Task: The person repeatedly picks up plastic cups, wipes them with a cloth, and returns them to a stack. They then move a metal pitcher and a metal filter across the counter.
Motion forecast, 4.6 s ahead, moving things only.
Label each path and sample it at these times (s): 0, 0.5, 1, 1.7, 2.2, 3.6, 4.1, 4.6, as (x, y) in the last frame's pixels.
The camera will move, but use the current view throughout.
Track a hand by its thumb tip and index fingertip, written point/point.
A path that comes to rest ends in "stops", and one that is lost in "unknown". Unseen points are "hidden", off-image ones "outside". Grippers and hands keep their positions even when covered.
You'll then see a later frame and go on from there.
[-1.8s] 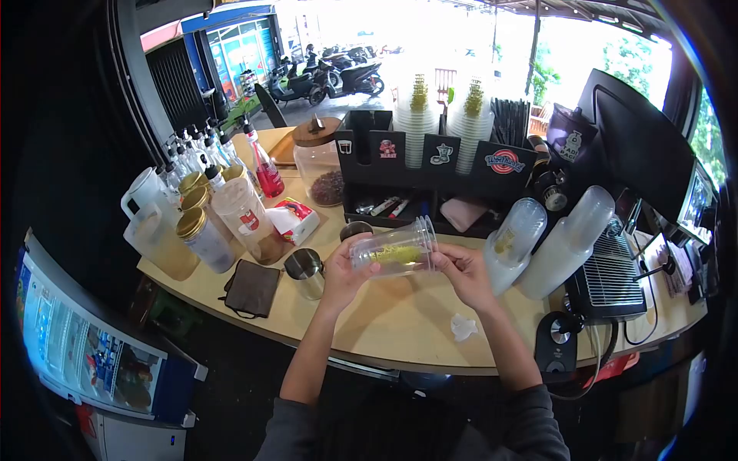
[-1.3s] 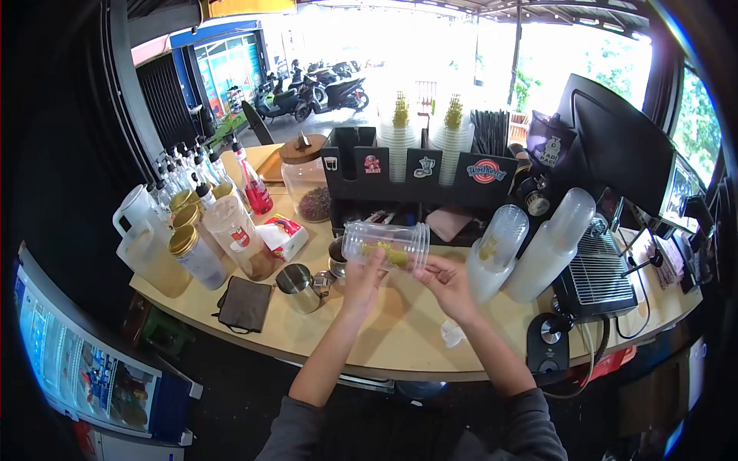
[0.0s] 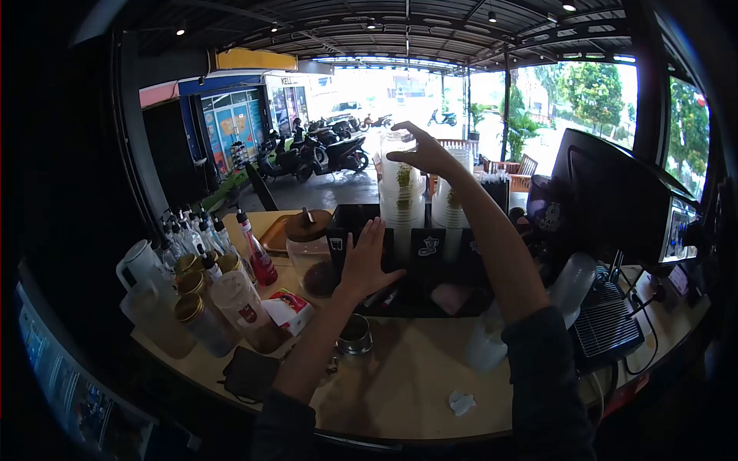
bunch of clear plastic cups with yellow print: (400, 159) (399, 169) (403, 178) stops
bunch of clear plastic cups with yellow print: (503, 333) (503, 333) (503, 333) (513, 321) (514, 313) (406, 353) (423, 355) (426, 353)
right hand: (386, 155)/(391, 124) (389, 176)/(403, 138) (404, 200)/(426, 151) (490, 349)/(531, 305) (491, 340)/(525, 298) (443, 327)/(430, 331) (460, 338)/(449, 333) (463, 341)/(453, 330)

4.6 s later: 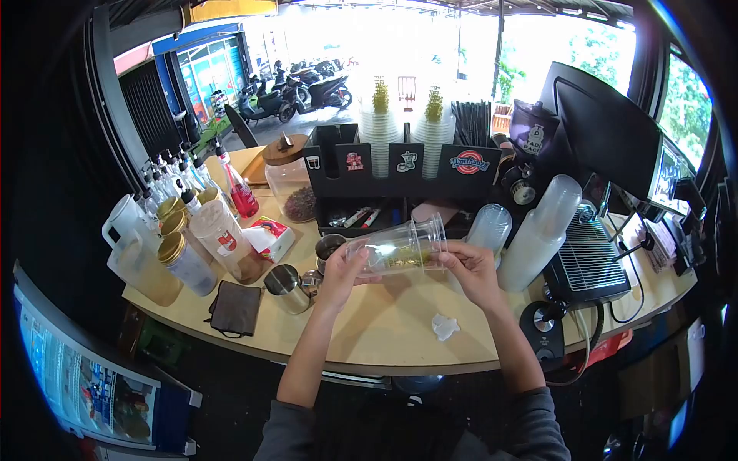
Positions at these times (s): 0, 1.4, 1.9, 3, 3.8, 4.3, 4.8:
bunch of clear plastic cups with yellow print: (398, 251) (408, 254) (412, 253) (415, 258) (411, 258) (414, 259) (408, 254)
left hand: (363, 246)/(368, 237) (395, 283)/(382, 234) (396, 271)/(383, 231) (400, 280)/(388, 234) (395, 279)/(382, 236) (400, 282)/(387, 236) (400, 265)/(375, 220)
right hand: (442, 252)/(431, 241) (450, 245)/(440, 242) (451, 241)/(440, 237) (452, 241)/(444, 242) (448, 253)/(442, 245) (449, 254)/(444, 249) (441, 257)/(438, 251)

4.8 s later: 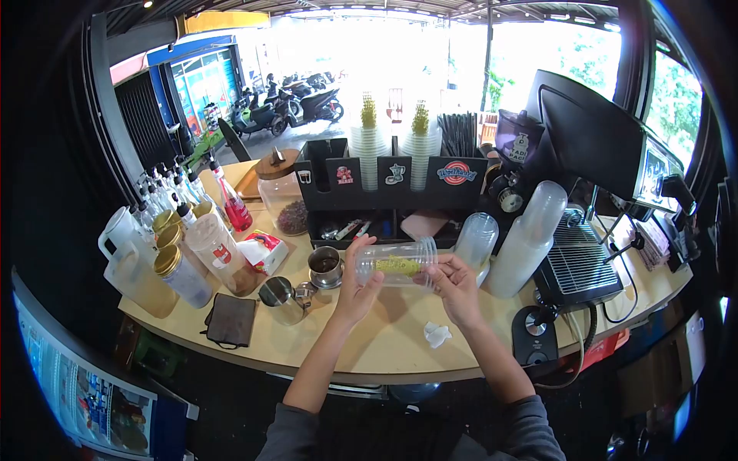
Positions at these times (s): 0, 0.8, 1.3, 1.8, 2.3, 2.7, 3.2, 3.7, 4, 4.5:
bunch of clear plastic cups with yellow print: (397, 264) (407, 186) (431, 58) (421, 89) (423, 94) (424, 94) (423, 93) (425, 93) (425, 95) (421, 106)
left hand: (389, 274)/(365, 232) (427, 206)/(395, 164) (405, 124)/(383, 91) (400, 127)/(383, 97) (419, 94)/(414, 66) (425, 94)/(423, 69) (421, 95)/(420, 70) (418, 87)/(422, 69) (416, 88)/(421, 69) (464, 205)/(462, 165)
right hand: (429, 266)/(426, 260) (401, 212)/(430, 154) (416, 49)/(440, 18) (406, 87)/(413, 57) (411, 96)/(420, 64) (450, 132)/(449, 132) (448, 130)/(452, 128) (433, 134)/(439, 134) (444, 138)/(446, 126) (466, 168)/(473, 137)

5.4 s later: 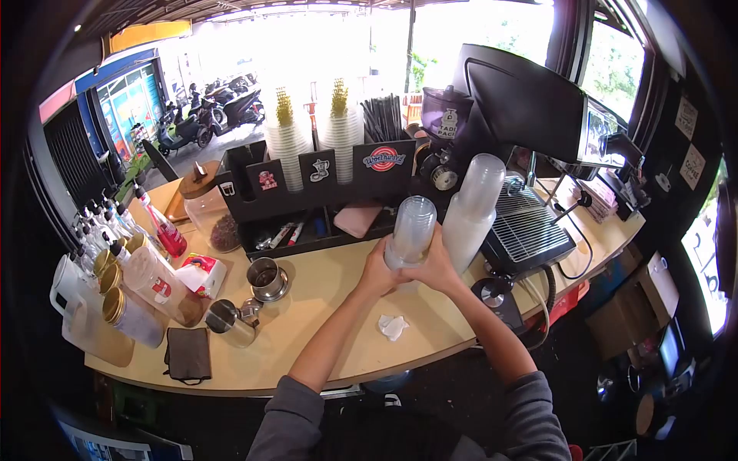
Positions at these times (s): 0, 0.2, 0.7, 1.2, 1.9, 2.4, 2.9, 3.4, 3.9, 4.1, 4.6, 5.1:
bunch of clear plastic cups with yellow print: (412, 232) (413, 226) (380, 207) (296, 250) (300, 261) (309, 253) (308, 252) (287, 221) (286, 52) (279, 57) (276, 87) (280, 96)
left hand: (417, 273)/(401, 232) (416, 273)/(400, 232) (378, 251)/(326, 184) (293, 278)/(257, 239) (300, 290)/(266, 244) (290, 265)/(274, 242) (297, 256)/(281, 238) (297, 224)/(268, 201) (271, 125)/(232, 110) (299, 119)/(254, 107) (299, 124)/(257, 107) (295, 125)/(245, 108)
right hand: (400, 269)/(429, 213) (401, 264)/(429, 212) (414, 230)/(414, 171) (337, 250)/(322, 237) (332, 240)/(318, 241) (342, 238)/(330, 237) (339, 242)/(327, 237) (333, 226)/(347, 186) (269, 58)/(300, 5) (260, 52)/(279, 15) (261, 87)/(277, 56) (266, 100)/(290, 51)

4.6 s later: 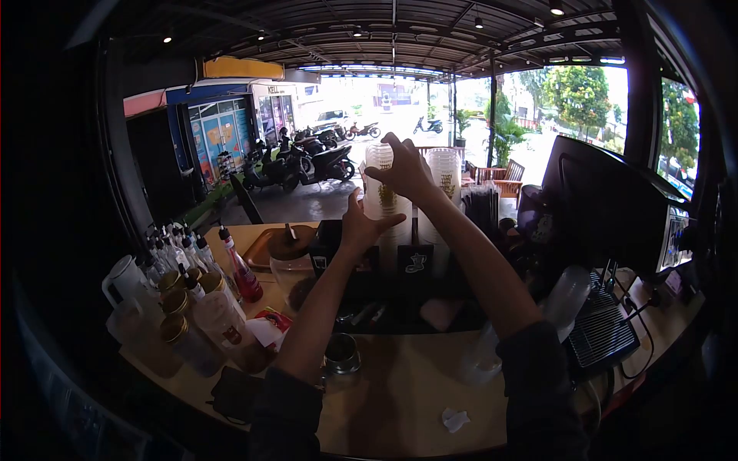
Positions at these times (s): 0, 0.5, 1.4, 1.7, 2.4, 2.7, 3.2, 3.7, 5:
bunch of clear plastic cups with yellow print: (484, 347) (484, 347) (495, 345) (496, 347) (458, 352) (412, 355) (382, 360) (393, 358) (403, 361)
left hand: (402, 215)/(359, 186) (401, 220)/(352, 192) (490, 376)/(483, 339) (490, 378)/(484, 341) (450, 363)/(423, 297) (397, 363)/(378, 326) (368, 377)/(350, 339) (383, 372)/(366, 337) (386, 360)/(382, 345)
right hand: (367, 170)/(384, 139) (374, 188)/(400, 139) (477, 377)/(515, 332) (477, 377)/(514, 331) (475, 370)/(491, 320) (446, 371)/(438, 352) (427, 368)/(416, 360) (436, 359)/(424, 350) (438, 362)/(428, 356)

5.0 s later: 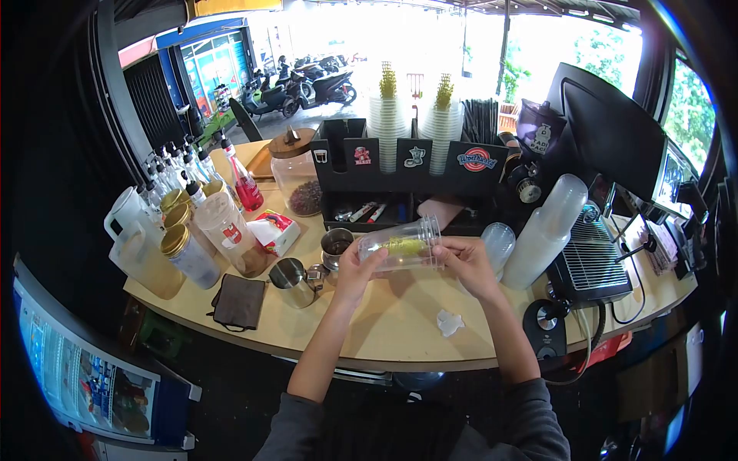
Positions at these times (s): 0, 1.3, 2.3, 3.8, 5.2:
bunch of clear plastic cups with yellow print: (400, 247) (427, 182) (441, 64) (448, 82) (448, 82)
bunch of clear plastic cups with yellow print: (496, 247) (496, 247) (496, 247) (489, 253) (439, 219)
left hand: (383, 246)/(380, 233) (440, 205)/(406, 159) (430, 69)/(415, 41) (482, 291)/(478, 250) (425, 231)/(406, 186)
right hand: (435, 246)/(425, 242) (426, 204)/(460, 152) (424, 64)/(444, 33) (472, 284)/(509, 241) (464, 248)/(484, 191)

